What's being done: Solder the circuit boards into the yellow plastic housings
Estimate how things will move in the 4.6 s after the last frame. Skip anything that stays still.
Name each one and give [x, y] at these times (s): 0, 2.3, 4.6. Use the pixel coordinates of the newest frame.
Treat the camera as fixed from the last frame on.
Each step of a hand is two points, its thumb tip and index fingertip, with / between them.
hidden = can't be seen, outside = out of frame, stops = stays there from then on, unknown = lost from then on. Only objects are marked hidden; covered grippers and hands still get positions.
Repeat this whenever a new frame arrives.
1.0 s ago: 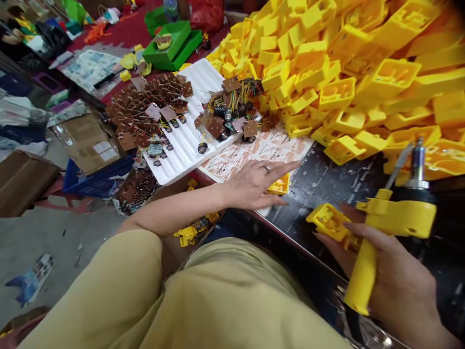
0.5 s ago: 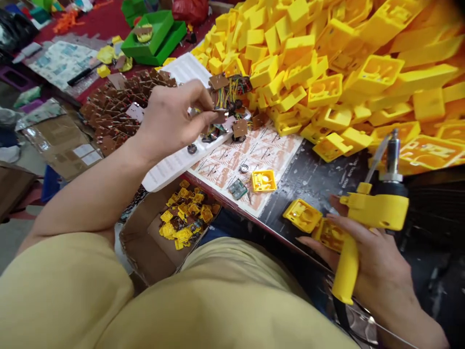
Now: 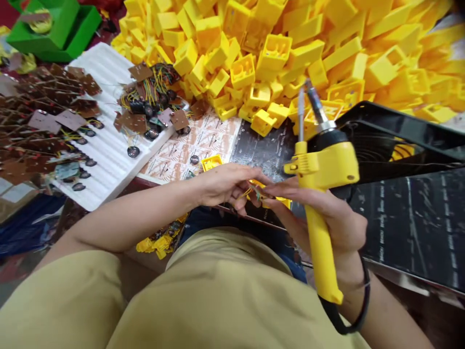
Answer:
yellow soldering gun: [321, 173] [320, 231] [304, 190]
yellow plastic housing: [283, 201] [283, 201] [274, 197]
circuit board with wired buzzer: [256, 194] hidden [232, 193]
left hand: [264, 170]/[269, 184] [244, 180]/[240, 185] [240, 186]/[239, 189]
right hand: [266, 203]/[277, 195] [321, 252]/[329, 252] [277, 223]/[279, 212]

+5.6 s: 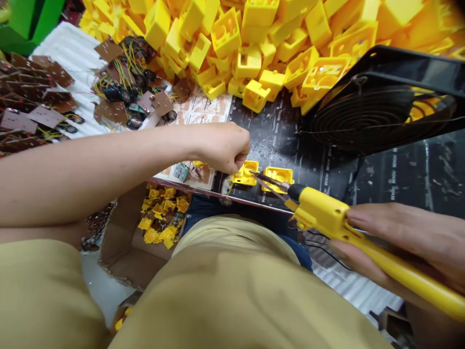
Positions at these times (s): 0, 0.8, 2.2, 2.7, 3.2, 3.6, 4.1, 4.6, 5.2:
yellow soldering gun: hidden [295, 212] hidden [323, 161] [295, 154] [300, 156] [312, 150] [291, 157] [293, 159]
yellow plastic housing: [199, 163] [199, 163] hidden [198, 152] hidden hidden hidden hidden hidden
yellow plastic housing: [278, 179] [278, 179] [278, 179] [278, 179] [262, 179] [262, 176] [267, 170] [256, 182] [255, 183]
yellow plastic housing: hidden hidden hidden hidden hidden hidden [227, 146] [223, 170] [213, 172]
yellow plastic housing: hidden hidden hidden hidden hidden hidden [215, 116] [222, 138] [221, 139]
left hand: [232, 164]/[233, 168] [237, 170]/[238, 169] [232, 166]/[232, 169] [243, 184]/[252, 153] unknown

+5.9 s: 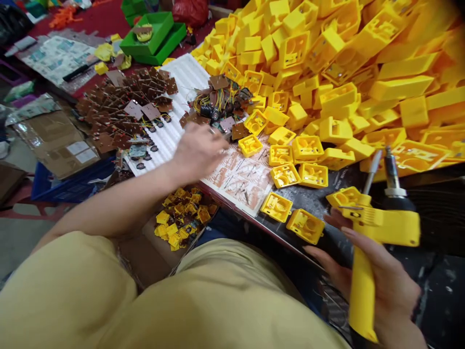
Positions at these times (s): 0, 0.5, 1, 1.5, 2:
yellow soldering gun: [379, 228] [370, 212] [414, 216] [415, 191] [362, 179]
circuit board with wired buzzer: hidden [234, 95] [304, 179] [293, 204] [279, 195]
left hand: [233, 155]/[227, 151] [230, 101]/[221, 113] [304, 181]/[302, 184] [299, 212]/[291, 213] [287, 205]/[281, 205]
right hand: [305, 244]/[334, 221] [312, 228]/[318, 214] [294, 217]/[329, 214] [306, 209]/[352, 204] [285, 206]/[320, 196]

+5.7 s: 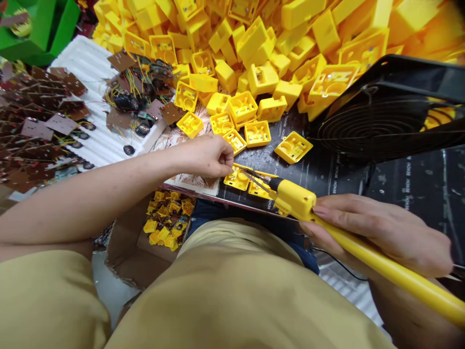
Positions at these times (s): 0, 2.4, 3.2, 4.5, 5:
yellow soldering gun: [296, 200] hidden [314, 132] [294, 161] [301, 186]
circuit board with wired buzzer: [207, 178] [192, 181] hidden hidden hidden
circuit board with wired buzzer: hidden [95, 83] [229, 158] [204, 142] [204, 142]
left hand: [223, 172]/[222, 174] [85, 85]/[74, 78] [231, 166]/[233, 161] [232, 170]/[240, 170] [244, 170]/[242, 171]

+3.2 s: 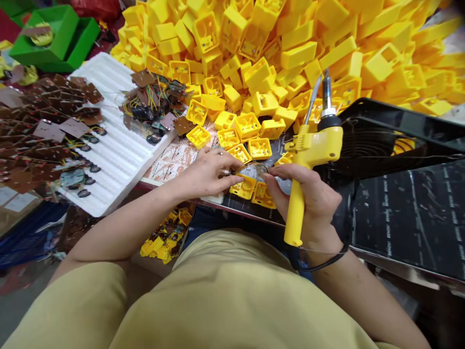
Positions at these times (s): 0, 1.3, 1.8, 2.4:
yellow soldering gun: [314, 150] [296, 174] [302, 196] [309, 223]
circuit board with wired buzzer: [236, 169] [214, 153] stops
left hand: [238, 176]/[239, 171] [240, 180]/[246, 180] [249, 180]/[246, 181] [254, 179]/[245, 180]
right hand: [266, 177]/[274, 171] [261, 205]/[268, 187] unknown

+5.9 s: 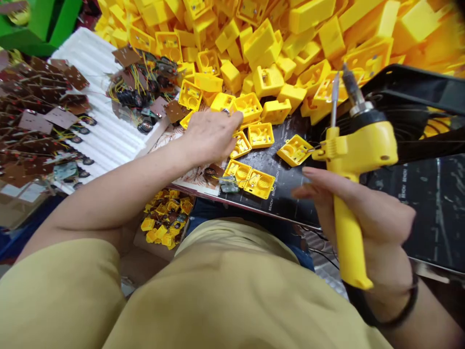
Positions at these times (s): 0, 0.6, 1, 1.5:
yellow soldering gun: [356, 155] [271, 119] [269, 118] [237, 97]
left hand: [232, 138]/[236, 131] [198, 149]/[204, 151] [197, 153]/[199, 156] [198, 155]/[212, 156]
right hand: [304, 189]/[299, 172] [244, 154]/[257, 142] [244, 157]/[247, 143] [228, 147]/[223, 128]

